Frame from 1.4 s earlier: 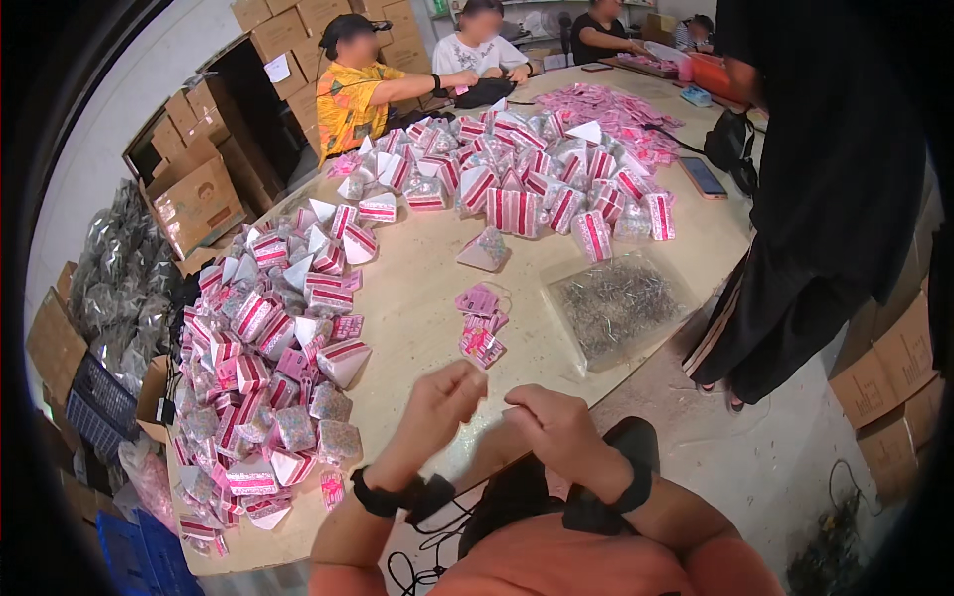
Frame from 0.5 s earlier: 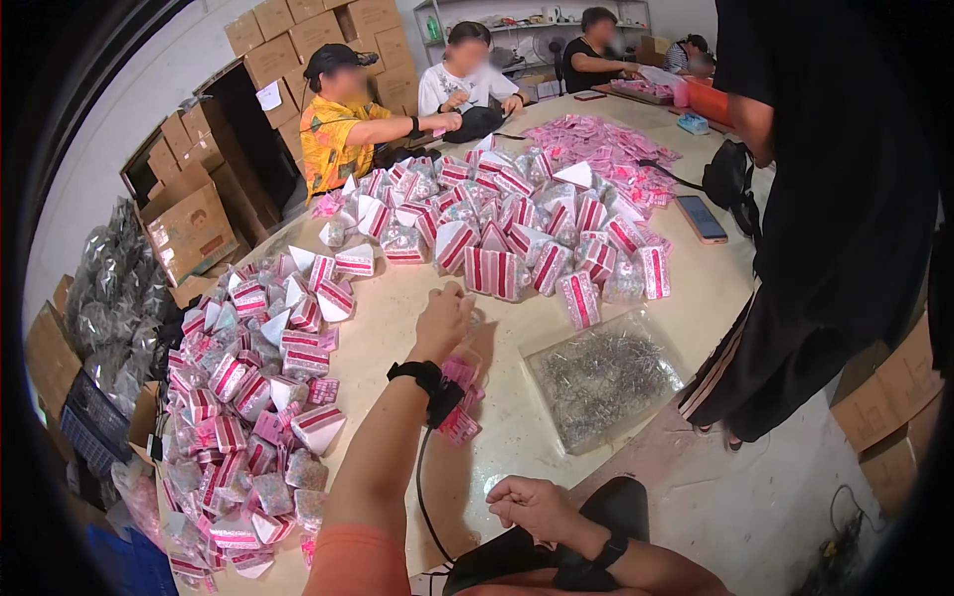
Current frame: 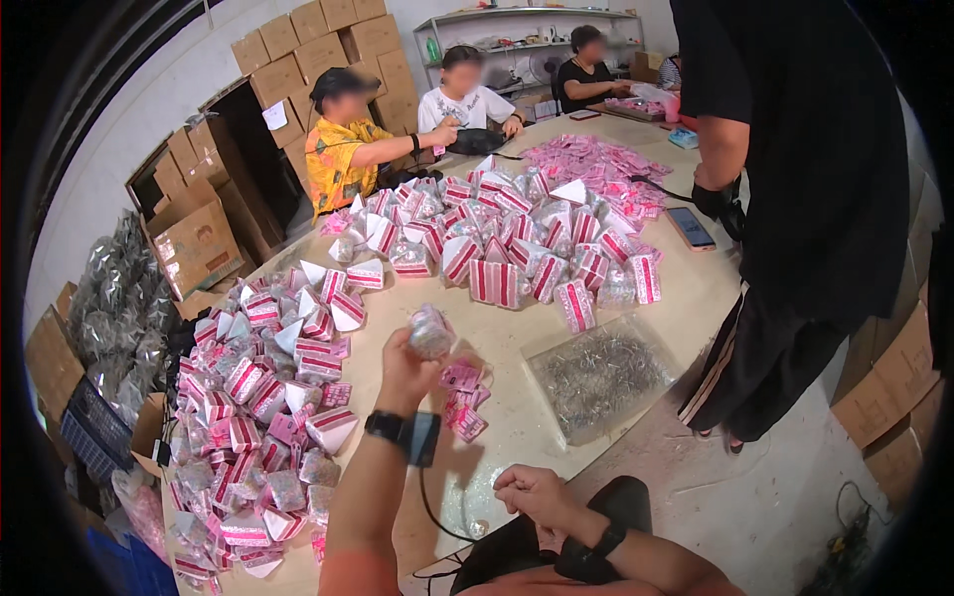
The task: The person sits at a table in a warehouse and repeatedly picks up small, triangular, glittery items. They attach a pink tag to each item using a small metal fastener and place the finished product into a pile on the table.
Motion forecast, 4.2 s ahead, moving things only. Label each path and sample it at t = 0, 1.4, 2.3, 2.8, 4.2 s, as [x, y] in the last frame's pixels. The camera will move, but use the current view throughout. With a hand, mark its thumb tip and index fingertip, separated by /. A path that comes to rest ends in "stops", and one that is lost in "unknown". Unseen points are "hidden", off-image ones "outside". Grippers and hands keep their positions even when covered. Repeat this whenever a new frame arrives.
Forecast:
glittery cake-slice ornament: [429, 331] [406, 474] [405, 475] [406, 479] [337, 464]
pink paper tag: [550, 536] [506, 564] [505, 561] [506, 560] [416, 501]
left hand: [414, 334]/[427, 321] [437, 497]/[385, 452] [439, 498]/[375, 454] [439, 495]/[374, 457] [349, 485]/[302, 446]
right hand: [495, 494]/[494, 493] [448, 510]/[437, 494] [452, 508]/[438, 495] [455, 502]/[447, 494] [430, 492]/[432, 489]

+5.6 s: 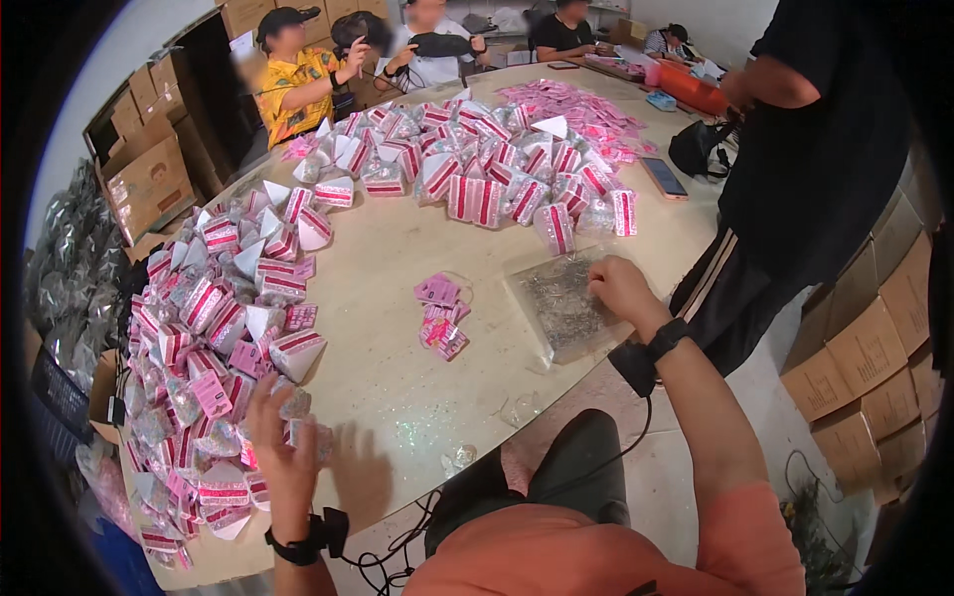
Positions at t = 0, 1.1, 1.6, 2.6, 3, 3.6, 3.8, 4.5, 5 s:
pink paper tag: hidden hidden hidden [429, 312] [436, 325] [444, 339] [448, 346] [461, 363] [506, 400]
left hand: [306, 424]/[289, 391] [446, 445]/[441, 418] [448, 437]/[442, 412] [410, 301]/[417, 307] [409, 310]/[425, 324] [415, 322]/[431, 332] [418, 328]/[435, 336] [432, 347]/[449, 353] [476, 367]/[469, 356]
right hand: [597, 285]/[595, 283] [586, 304]/[582, 294] [578, 315]/[578, 304] [579, 277]/[581, 281] [580, 279]/[581, 280] [577, 269]/[582, 264] [575, 282]/[581, 277] [519, 339]/[511, 336] [499, 350]/[496, 352]

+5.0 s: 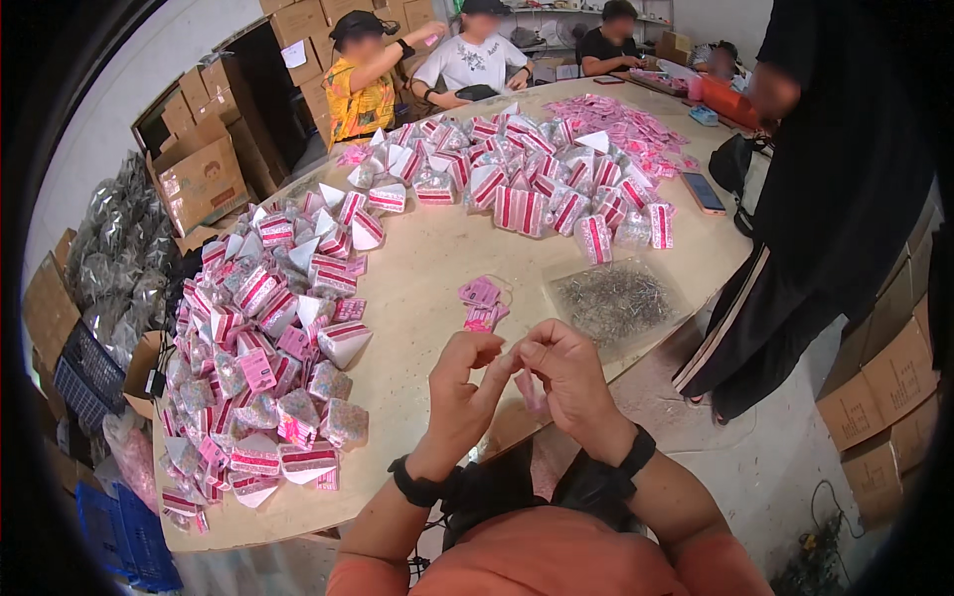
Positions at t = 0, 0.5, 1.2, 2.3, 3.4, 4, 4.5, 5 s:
glittery cake-slice ornament: [484, 186] [484, 186] [484, 186] [484, 186] [449, 233] [431, 332] [417, 344] [425, 350]
pink paper tag: [529, 390] [507, 407] [507, 412] [556, 440] [556, 439] [522, 467] [518, 477] [526, 475]
small metal pin: [514, 347] [506, 361] [503, 380] hidden hidden [455, 358] [451, 366] [463, 364]
left hand: [504, 358]/[498, 348] [505, 366]/[499, 360] [501, 389]/[492, 388] [478, 231]/[469, 227] [428, 247]/[443, 245] [439, 364]/[420, 340] [442, 377]/[403, 347] [457, 383]/[403, 351]
right hand: [526, 343]/[523, 346] [515, 356]/[508, 367] [506, 387]/[501, 377] [522, 373]/[516, 374] [527, 386]/[518, 385] [470, 370]/[464, 352] [467, 376]/[463, 360] [478, 372]/[474, 359]

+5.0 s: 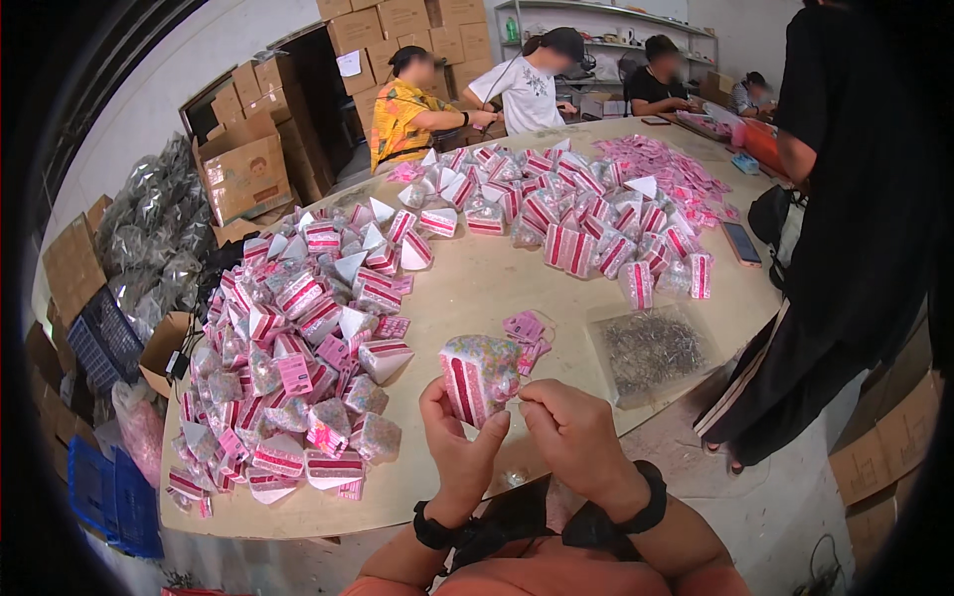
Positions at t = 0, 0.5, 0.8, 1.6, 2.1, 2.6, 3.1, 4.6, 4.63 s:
glittery cake-slice ornament: [479, 378] [480, 378] [482, 381] [421, 358] [236, 312] hidden hidden hidden hidden
pink paper tag: [562, 505] [565, 501] [565, 498] [494, 417] hidden hidden hidden hidden hidden
pink paper tag: hidden hidden hidden hidden hidden [520, 325] [531, 326] [567, 406] [567, 407]
left hand: [505, 414]/[454, 376] [507, 415]/[456, 377] [511, 416]/[453, 376] [429, 384]/[396, 359] [248, 314]/[234, 305] [476, 402]/[469, 385] [526, 338]/[525, 311] [552, 433]/[550, 393] [551, 433]/[549, 394]
right hand: [529, 405]/[527, 393] [535, 397]/[529, 392] [535, 395]/[530, 391] [510, 391]/[510, 381] [638, 355]/[632, 358] [660, 368]/[661, 363] [667, 354]/[666, 341] [579, 378]/[579, 374] [579, 378]/[578, 373]

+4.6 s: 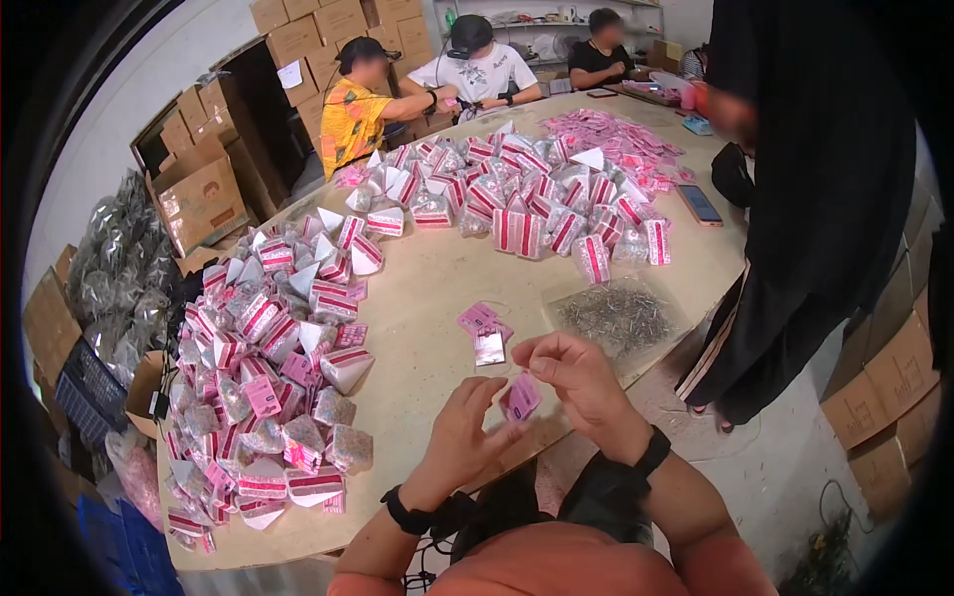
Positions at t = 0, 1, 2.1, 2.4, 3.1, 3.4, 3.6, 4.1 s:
glittery cake-slice ornament: [592, 258] [592, 258] [592, 258] [592, 258] [595, 267] [591, 272] [578, 273] [479, 289]
pink paper tag: [522, 396] [546, 439] hidden hidden hidden hidden hidden hidden
small metal pin: [522, 364] [510, 395] [506, 401] [504, 400] hidden hidden hidden hidden
left hand: [515, 423]/[507, 384] [513, 413]/[523, 371] [504, 390]/[500, 408] [502, 392]/[499, 409] [598, 245]/[567, 233] [605, 244]/[569, 235] [583, 243]/[552, 232] [458, 282]/[459, 274]
right hand: [534, 364]/[532, 360] [516, 402]/[515, 410] [510, 410]/[512, 395] [510, 413]/[515, 404] [519, 419]/[518, 425] [522, 421]/[517, 425] [520, 420]/[515, 428] [528, 410]/[516, 412]

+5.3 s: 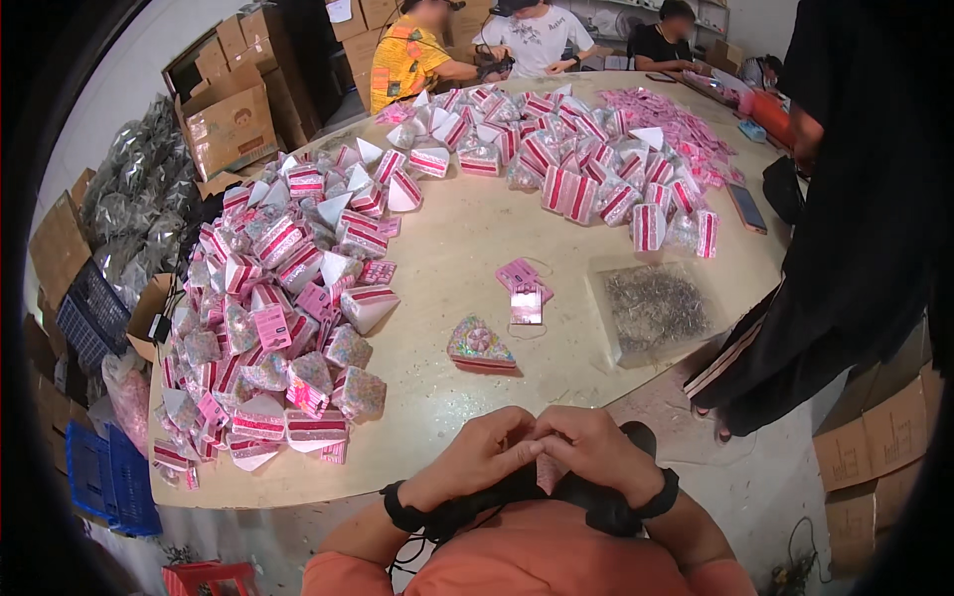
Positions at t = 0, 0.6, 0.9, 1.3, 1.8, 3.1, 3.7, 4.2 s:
pink paper tag: [549, 471] [551, 470] [550, 467] [577, 467] [547, 468] [546, 465] [545, 469] [542, 472]
left hand: [540, 446]/[533, 433] [522, 449]/[521, 444] [519, 441]/[519, 434] [523, 436]/[521, 432] [540, 458]/[535, 425] [521, 453]/[516, 438] [520, 461]/[510, 450] [519, 440]/[514, 461]
right hand: [540, 441]/[542, 433] [536, 445]/[531, 442] [539, 437]/[528, 433] [547, 424]/[539, 425] [538, 446]/[537, 437] [530, 440]/[533, 437] [530, 438]/[530, 438] [526, 449]/[525, 442]

